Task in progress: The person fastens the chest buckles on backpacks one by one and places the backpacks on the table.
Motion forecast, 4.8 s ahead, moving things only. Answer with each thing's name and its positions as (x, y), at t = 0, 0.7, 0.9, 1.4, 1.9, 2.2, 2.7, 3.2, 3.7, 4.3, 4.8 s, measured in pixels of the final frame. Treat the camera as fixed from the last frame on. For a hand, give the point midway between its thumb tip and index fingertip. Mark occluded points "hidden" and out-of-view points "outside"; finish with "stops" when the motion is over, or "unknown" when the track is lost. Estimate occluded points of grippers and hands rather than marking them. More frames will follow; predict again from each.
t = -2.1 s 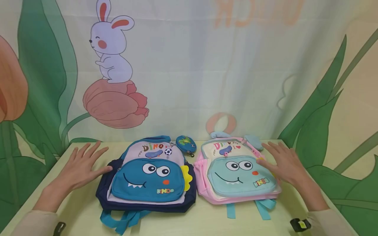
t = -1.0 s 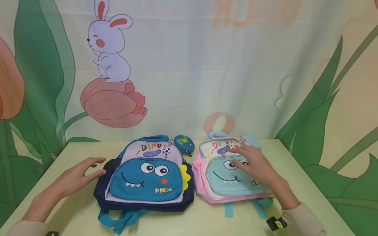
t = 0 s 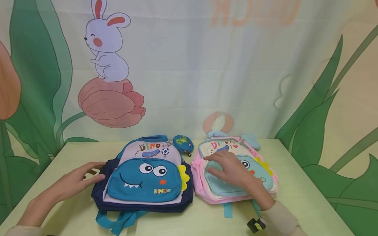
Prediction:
left hand: (112, 165) (113, 168) (114, 168) (114, 169) (115, 169) (115, 169) (115, 167) (116, 164) (116, 158) (118, 151) (120, 145)
right hand: (204, 161) (192, 167) (190, 169) (186, 174) (186, 176) (185, 177) (186, 177) (185, 178) (185, 178) (185, 180) (182, 182)

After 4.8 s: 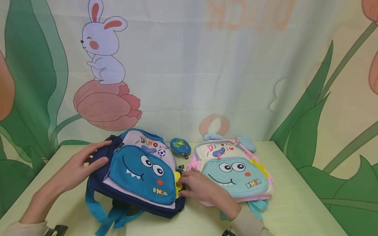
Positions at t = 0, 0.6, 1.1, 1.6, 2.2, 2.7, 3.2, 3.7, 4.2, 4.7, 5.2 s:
navy and teal dinosaur backpack: (140, 172) (138, 169) (138, 168) (140, 167) (141, 168) (142, 169) (148, 169) (151, 170) stops
left hand: (115, 147) (118, 140) (129, 136) (138, 132) (150, 130) (159, 132) (167, 135) (169, 136) (172, 137) (173, 138) (177, 138)
right hand: (178, 184) (171, 181) (166, 181) (162, 182) (155, 186) (151, 188) (163, 180) (171, 170) (179, 158) (181, 151) (180, 149)

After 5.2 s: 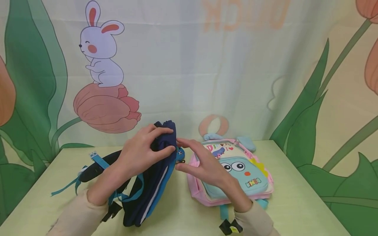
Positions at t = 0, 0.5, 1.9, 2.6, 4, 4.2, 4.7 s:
navy and teal dinosaur backpack: (152, 172) (153, 172) (150, 173) (149, 174) (148, 176) (148, 176) (143, 179)
left hand: (175, 139) (179, 140) (185, 149) (185, 159) (132, 166) (130, 169) (130, 171)
right hand: (178, 150) (178, 151) (183, 156) (183, 159) (185, 166) (185, 168) (181, 173)

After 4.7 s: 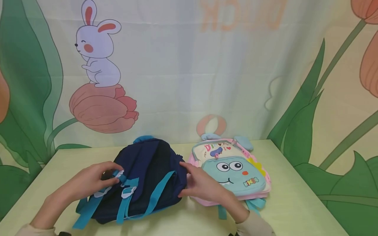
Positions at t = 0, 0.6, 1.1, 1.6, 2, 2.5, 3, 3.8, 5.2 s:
left hand: (127, 171) (125, 176) (123, 177) (124, 179) (124, 179) (126, 179) (124, 179) (118, 176) (115, 176)
right hand: (179, 173) (174, 179) (175, 181) (172, 176) (167, 176) (162, 176) (152, 178) (136, 180) (135, 186)

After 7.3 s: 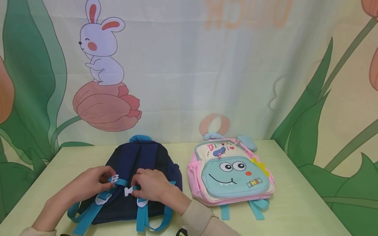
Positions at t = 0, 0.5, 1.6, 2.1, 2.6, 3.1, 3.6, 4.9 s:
left hand: (122, 177) (123, 177) (133, 176) (137, 176) (138, 175) (139, 176) (139, 175) (141, 179)
right hand: (137, 185) (138, 182) (147, 174) (150, 172) (148, 172) (148, 172) (147, 173) (147, 180)

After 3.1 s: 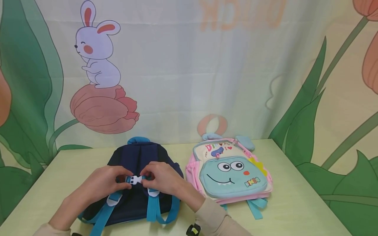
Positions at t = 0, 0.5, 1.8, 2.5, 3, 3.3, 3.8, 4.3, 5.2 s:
left hand: (137, 177) (138, 177) (139, 180) (140, 180) (156, 174) (166, 171) (180, 168) (197, 164) (213, 165)
right hand: (146, 174) (145, 174) (145, 181) (145, 180) (159, 172) (170, 166) (187, 157) (205, 154) (237, 150)

